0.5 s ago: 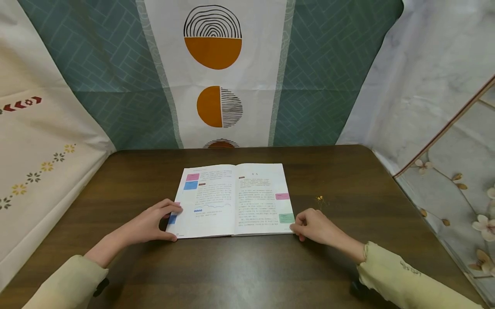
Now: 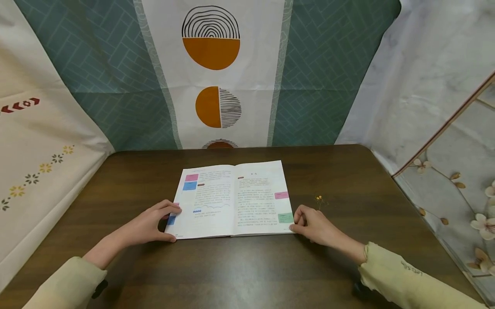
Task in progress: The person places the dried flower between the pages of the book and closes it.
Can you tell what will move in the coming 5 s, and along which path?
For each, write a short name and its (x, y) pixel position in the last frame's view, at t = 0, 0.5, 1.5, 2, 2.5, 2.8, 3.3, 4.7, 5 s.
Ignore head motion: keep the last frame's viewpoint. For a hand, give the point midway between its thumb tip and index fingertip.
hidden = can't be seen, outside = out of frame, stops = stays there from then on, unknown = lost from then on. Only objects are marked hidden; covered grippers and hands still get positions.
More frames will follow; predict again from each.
dried yellow flower sprig: (319, 200) (319, 200) (319, 200) (319, 200) (319, 200) (319, 200) (315, 197) (307, 197) (307, 196)
right hand: (292, 226) (292, 225) (292, 226) (292, 226) (307, 211) (316, 205) (312, 208) (312, 197) (310, 196)

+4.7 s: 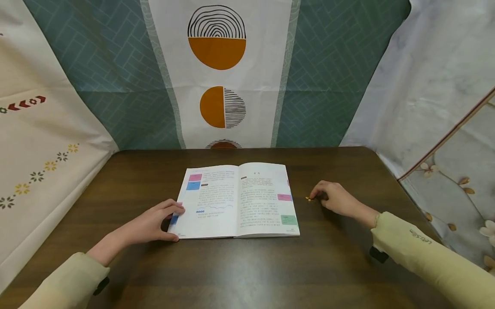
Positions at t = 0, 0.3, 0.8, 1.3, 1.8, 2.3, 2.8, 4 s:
right hand: (316, 199) (314, 198) (321, 201) (326, 206) (326, 204) (326, 204) (327, 206) (323, 200)

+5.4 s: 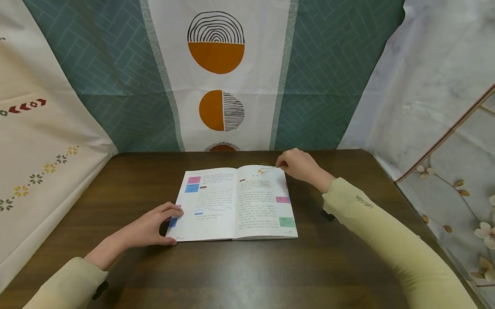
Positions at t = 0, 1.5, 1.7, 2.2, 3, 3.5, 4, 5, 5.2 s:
dried yellow flower sprig: (265, 169) (247, 186) stops
right hand: (278, 168) (253, 180) (253, 181) (254, 182) (254, 183) (253, 182) (255, 182) (285, 206) (288, 214)

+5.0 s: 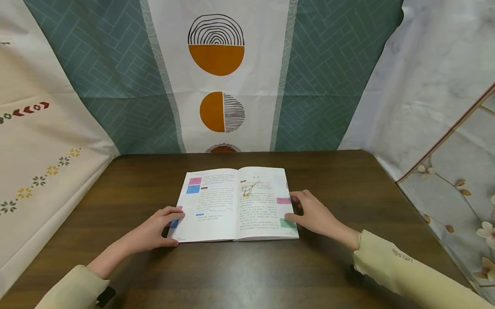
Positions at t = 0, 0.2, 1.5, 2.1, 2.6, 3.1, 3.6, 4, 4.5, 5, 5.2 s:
illustrated paperback book: (236, 204) (236, 204) (236, 205) (236, 204) (236, 204) (236, 203) (236, 202) (237, 201) (240, 200) (246, 200) (252, 201)
left hand: (180, 231) (180, 230) (180, 223) (179, 217) (179, 214) (177, 205) (184, 187) (192, 175) (201, 173) (213, 161) (222, 159)
right hand: (286, 206) (289, 215) (287, 223) stops

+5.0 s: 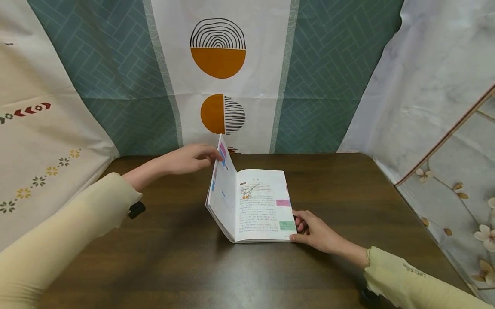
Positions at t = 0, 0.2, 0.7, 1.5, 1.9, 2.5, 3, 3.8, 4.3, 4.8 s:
illustrated paperback book: (246, 202) (252, 203) (260, 202) (263, 201) (263, 202) (265, 204) stops
left hand: (214, 162) (223, 160) (243, 161) (275, 175) (280, 181) (284, 189) (285, 195) stops

